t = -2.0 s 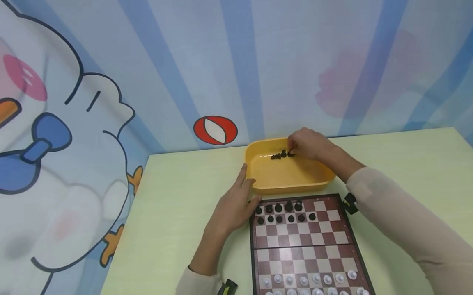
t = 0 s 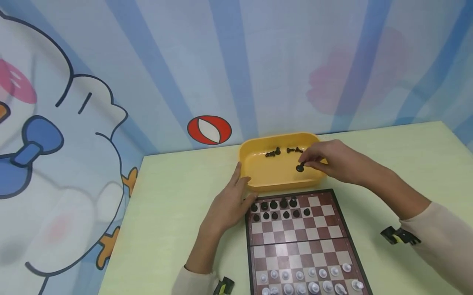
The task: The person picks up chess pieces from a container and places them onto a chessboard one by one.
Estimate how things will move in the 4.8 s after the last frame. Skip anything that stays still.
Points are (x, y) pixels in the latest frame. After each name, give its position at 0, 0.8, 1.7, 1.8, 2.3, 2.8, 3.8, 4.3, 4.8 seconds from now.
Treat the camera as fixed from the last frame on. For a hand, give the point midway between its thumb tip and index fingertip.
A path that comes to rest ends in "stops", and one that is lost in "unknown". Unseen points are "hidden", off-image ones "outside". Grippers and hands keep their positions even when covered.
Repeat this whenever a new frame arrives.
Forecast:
black chess bishop: (300, 167) (305, 194) (304, 201) stops
right hand: (298, 165) (301, 191) (299, 198) (299, 198) (298, 197) (298, 191) (295, 174) (294, 156) (294, 150)

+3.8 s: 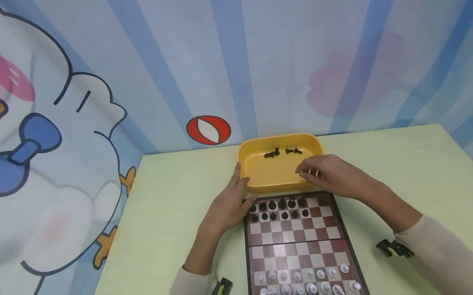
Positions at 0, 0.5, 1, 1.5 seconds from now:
right hand: (293, 174) (293, 157) (293, 151) (296, 149)

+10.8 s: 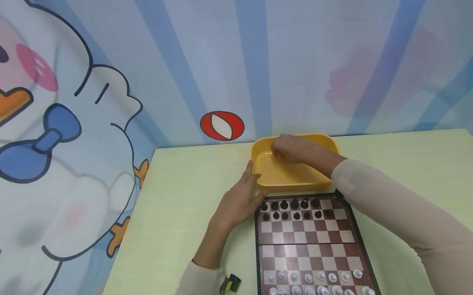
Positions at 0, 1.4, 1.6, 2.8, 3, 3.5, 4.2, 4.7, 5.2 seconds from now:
black chess knight: (277, 155) (320, 172) (326, 180) (328, 200) stops
right hand: (276, 155) (312, 164) (319, 172) (321, 190) (320, 192) (318, 194) (318, 194) (318, 194) (317, 177)

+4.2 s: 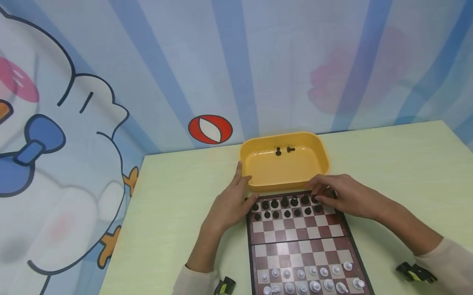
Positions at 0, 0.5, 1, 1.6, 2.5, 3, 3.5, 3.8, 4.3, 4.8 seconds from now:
black chess rook: (278, 152) (278, 152) (278, 152) (278, 152) (278, 152) (277, 151) (277, 152) (279, 153) (295, 159) (317, 171)
right hand: (305, 191) (305, 191) (303, 174) (290, 156) (276, 148) (272, 150) (273, 150) (274, 151) (291, 158) (311, 170)

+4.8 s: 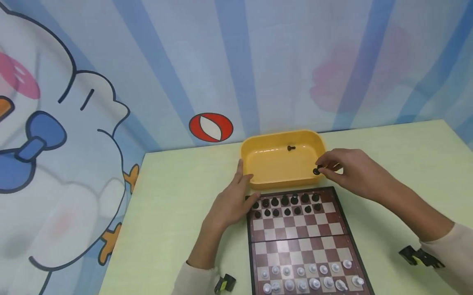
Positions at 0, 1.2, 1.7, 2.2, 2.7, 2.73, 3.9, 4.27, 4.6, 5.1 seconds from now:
black chess rook: (317, 170) (325, 196) stops
right hand: (311, 169) (319, 192) (319, 194) (316, 188) (299, 158) (298, 156) (288, 147) (290, 149) stops

